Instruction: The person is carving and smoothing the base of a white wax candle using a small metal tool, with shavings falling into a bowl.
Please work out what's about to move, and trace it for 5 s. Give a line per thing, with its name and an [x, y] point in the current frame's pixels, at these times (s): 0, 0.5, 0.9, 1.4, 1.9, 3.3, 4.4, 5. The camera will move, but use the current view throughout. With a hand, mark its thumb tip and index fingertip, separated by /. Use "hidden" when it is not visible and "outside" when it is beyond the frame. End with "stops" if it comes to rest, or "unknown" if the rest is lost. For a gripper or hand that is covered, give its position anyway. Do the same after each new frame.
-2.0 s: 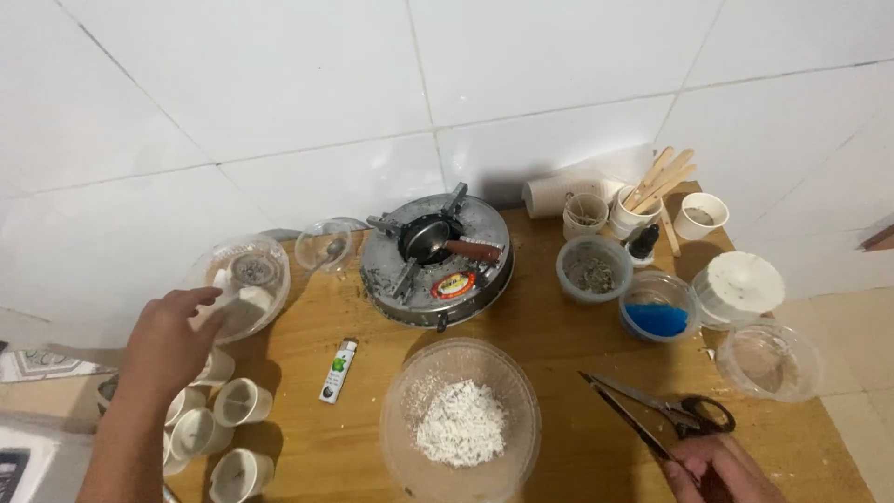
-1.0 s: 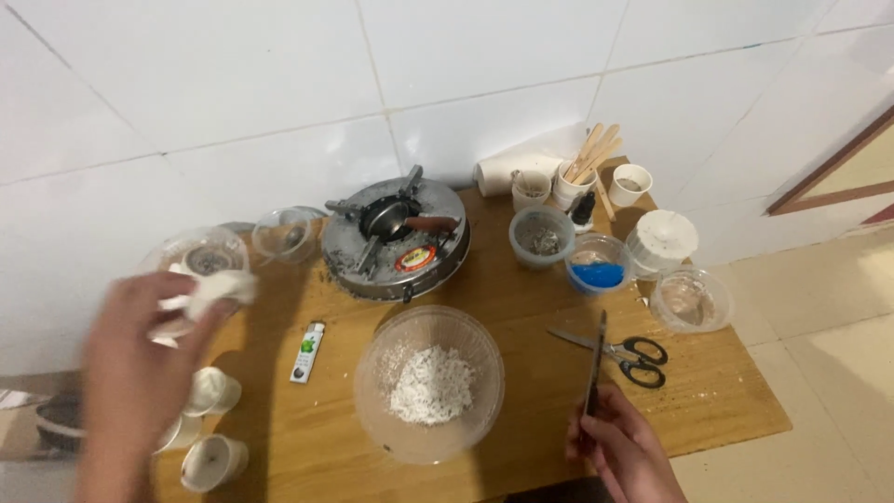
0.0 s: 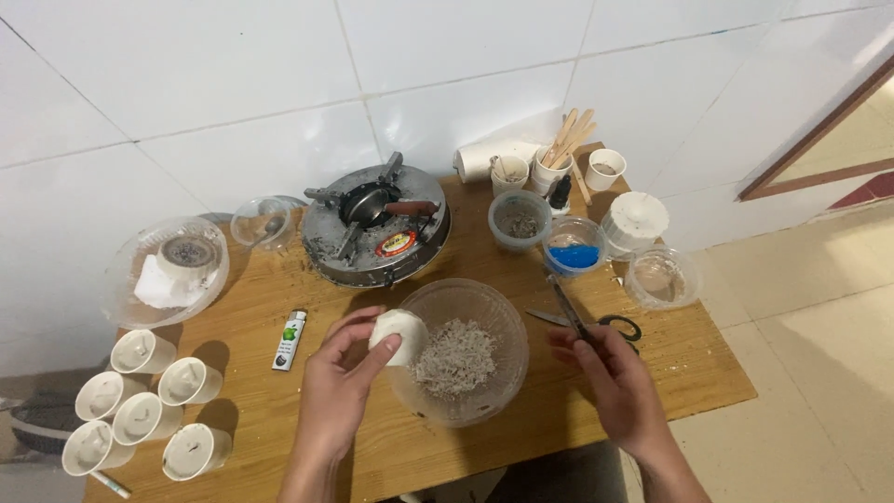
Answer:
round white wax candle piece: [398, 337] [460, 360] [473, 355] [479, 310] [433, 320] [458, 265] [410, 271] [366, 262]
slim metal utility knife: [573, 316] [527, 306] [510, 310] [547, 286] [474, 324] [509, 235] [491, 212] [473, 208]
left hand: [393, 340]/[393, 331] [448, 395]/[453, 383] [453, 387]/[465, 370] [427, 351]/[424, 316] [396, 324]/[435, 297] [458, 224]/[449, 253] [410, 284]/[403, 278] [372, 282]/[369, 250]
right hand: [581, 345]/[564, 339] [527, 340]/[511, 346] [487, 343]/[521, 368] [498, 319]/[485, 299] [445, 353]/[448, 310] [476, 256]/[478, 270] [500, 237]/[486, 239] [487, 242]/[464, 247]

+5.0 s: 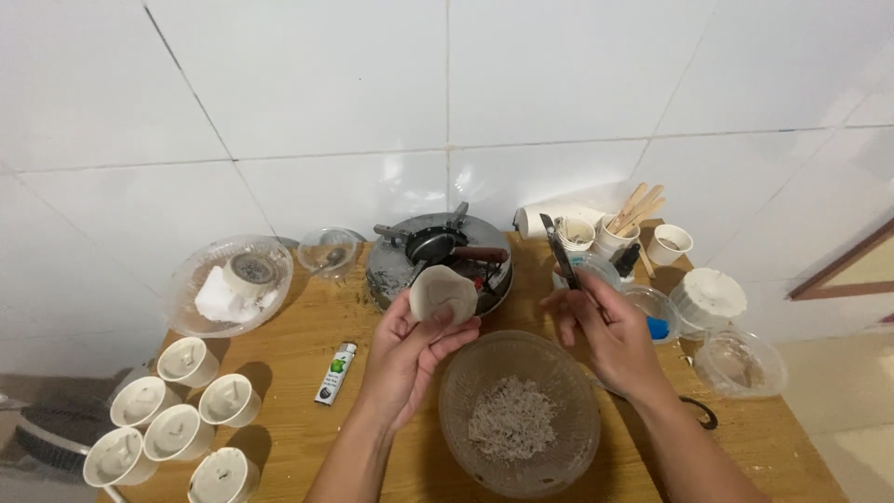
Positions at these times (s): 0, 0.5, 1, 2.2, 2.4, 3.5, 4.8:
round white wax candle piece: [443, 296] [446, 305] [425, 313] [477, 314] [483, 323] [499, 339] [508, 348]
slim metal utility knife: [560, 256] [577, 264] [573, 268] [570, 336] [550, 335] [540, 354] [556, 369]
left hand: [449, 316]/[445, 285] [455, 317]/[442, 296] [435, 326]/[421, 295] [471, 315]/[486, 300] [479, 324]/[490, 313] [492, 340]/[506, 326] [502, 349]/[515, 332]
right hand: [573, 292]/[543, 295] [584, 288]/[571, 270] [587, 291]/[578, 275] [575, 334]/[553, 328] [561, 335]/[537, 329] [549, 360]/[536, 317] [551, 377]/[525, 324]

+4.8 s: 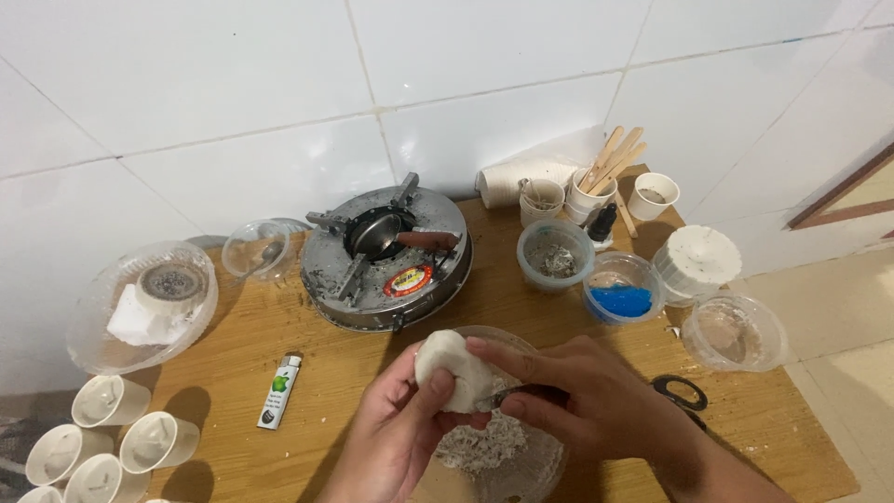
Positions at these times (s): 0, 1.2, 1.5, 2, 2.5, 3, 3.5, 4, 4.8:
round white wax candle piece: [453, 370] [450, 376] [450, 375] [448, 375] [446, 373] [448, 376] [447, 377] [439, 378] [364, 379]
slim metal utility knife: [508, 397] [511, 398] [513, 396] [512, 393] [507, 390] [504, 393] [497, 390] [494, 390] [532, 312]
left hand: [441, 377]/[465, 343] [441, 380]/[466, 351] [441, 380]/[466, 352] [436, 379]/[463, 355] [434, 378]/[461, 350] [438, 381]/[465, 353] [440, 377]/[460, 350] [441, 384]/[460, 354] [365, 385]/[361, 343]
right hand: [503, 406]/[468, 343] [501, 404]/[469, 354] [501, 402]/[469, 353] [498, 400]/[467, 351] [497, 398]/[468, 351] [499, 400]/[466, 356] [498, 400]/[466, 358] [506, 395]/[479, 355] [535, 322]/[508, 311]

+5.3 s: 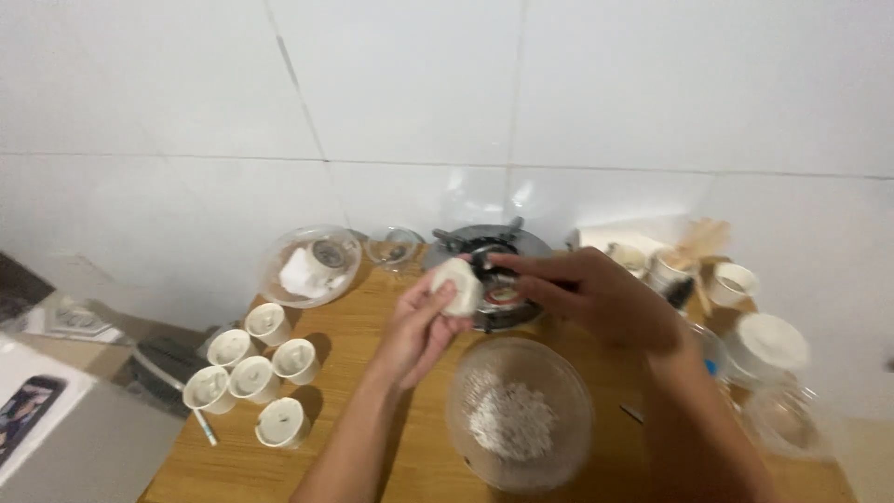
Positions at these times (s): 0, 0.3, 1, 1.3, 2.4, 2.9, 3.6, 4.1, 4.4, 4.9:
round white wax candle piece: [455, 286] [469, 293] [467, 302] [465, 305] [468, 309] [470, 321] [490, 313] [482, 313] [467, 318] [470, 325]
slim metal utility knife: [497, 275] [503, 303] [499, 304] [503, 306] [608, 376] [594, 357] [642, 342] [637, 348] [631, 339] [605, 338]
left hand: [454, 285]/[462, 261] [463, 293]/[480, 269] [459, 301]/[468, 279] [459, 305]/[464, 282] [461, 307]/[471, 289] [464, 321]/[476, 297] [478, 314]/[489, 295] [476, 318]/[488, 292] [464, 319]/[474, 293] [465, 327]/[479, 302]
right hand: [525, 283]/[502, 256] [501, 306]/[475, 271] [495, 309]/[465, 272] [500, 314]/[471, 280] [579, 368]/[561, 340] [592, 358]/[573, 342] [649, 346]/[652, 384] [641, 355]/[616, 347] [633, 347]/[613, 337] [609, 346]/[590, 338]

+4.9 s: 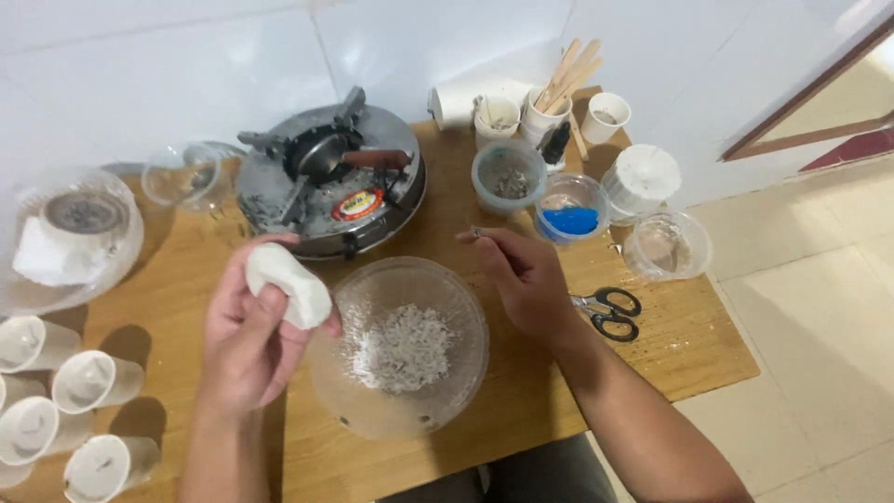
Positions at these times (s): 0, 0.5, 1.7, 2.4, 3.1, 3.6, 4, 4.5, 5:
round white wax candle piece: [288, 285] [286, 270] [278, 254] [286, 251] [301, 239] [324, 227] [345, 252] [359, 273] [367, 277]
slim metal utility knife: [476, 233] [503, 222] [460, 264] [478, 232] [436, 237] [423, 249] [420, 270] [419, 291] [423, 289]
left hand: [274, 295]/[295, 245] [265, 274]/[287, 229] [273, 264]/[282, 224] [272, 256]/[283, 221] [284, 244]/[293, 201] [317, 235]/[334, 199] [337, 256]/[348, 216] [363, 280]/[367, 240] [371, 286]/[371, 241]
right hand: [482, 243]/[461, 237] [504, 230]/[498, 269] [467, 271]/[445, 264] [483, 241]/[465, 231] [440, 239]/[424, 232] [432, 257]/[408, 236] [429, 277]/[402, 236] [422, 301]/[401, 246] [423, 301]/[400, 253]

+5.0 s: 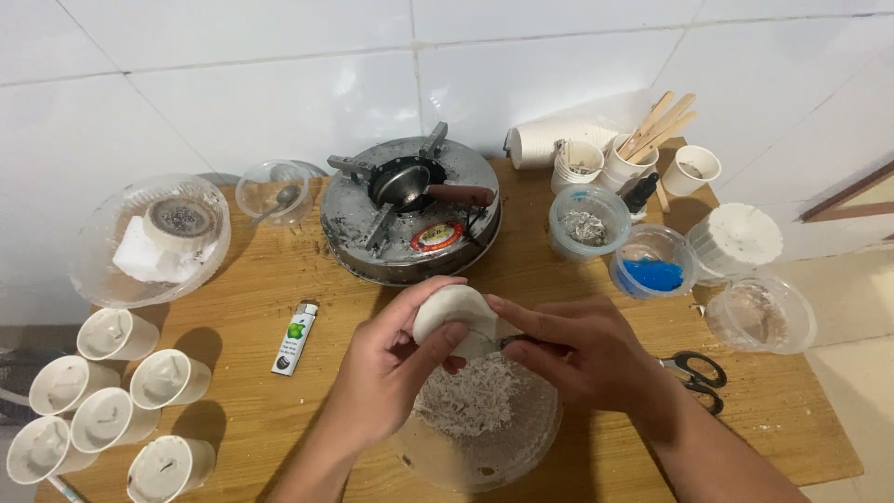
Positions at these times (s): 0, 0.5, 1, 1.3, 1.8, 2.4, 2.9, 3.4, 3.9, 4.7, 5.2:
left hand: [461, 332]/[462, 285] [459, 332]/[464, 286] [456, 334]/[463, 287] [456, 332]/[462, 288] [454, 331]/[461, 287] [453, 330]/[462, 289] [449, 332]/[460, 292] [458, 335]/[472, 300] stops

